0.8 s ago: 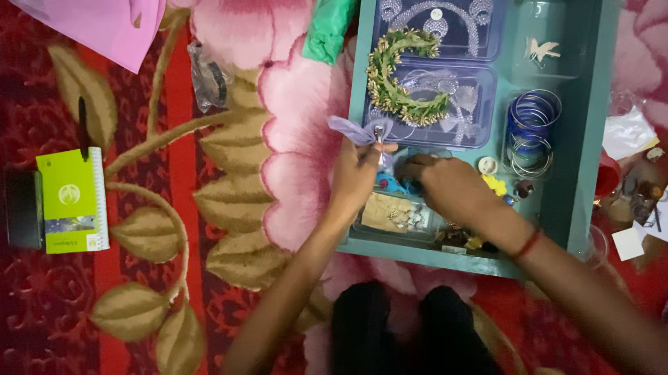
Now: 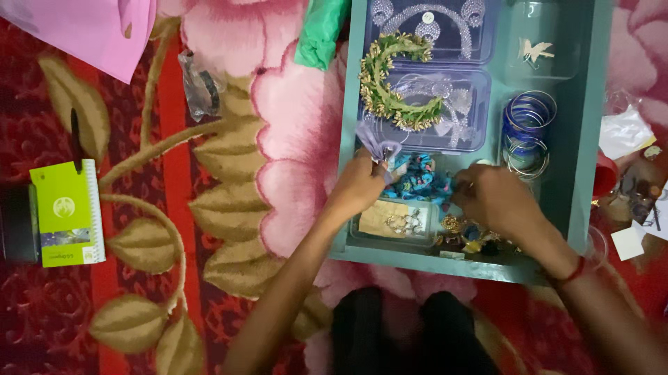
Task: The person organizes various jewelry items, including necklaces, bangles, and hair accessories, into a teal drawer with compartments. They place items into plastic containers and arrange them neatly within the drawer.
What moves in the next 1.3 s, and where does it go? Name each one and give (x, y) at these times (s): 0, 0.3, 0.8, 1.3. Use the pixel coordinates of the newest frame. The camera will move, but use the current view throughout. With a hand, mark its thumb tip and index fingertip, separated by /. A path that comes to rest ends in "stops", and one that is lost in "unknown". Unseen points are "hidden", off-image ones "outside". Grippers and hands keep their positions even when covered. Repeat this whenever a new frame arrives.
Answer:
lavender ribbon bow hair clip: (380, 150) (372, 145) (397, 165) (399, 181)
blue patterned fabric scrunchie: (419, 181) (403, 183) (388, 188) (415, 171)
left hand: (384, 161)/(379, 148) (378, 157)/(380, 153) (378, 174)/(386, 151) (384, 170)/(391, 162)
right hand: (452, 195)/(457, 181) (434, 186)/(424, 171) (416, 180)/(410, 172) (434, 179)/(425, 171)

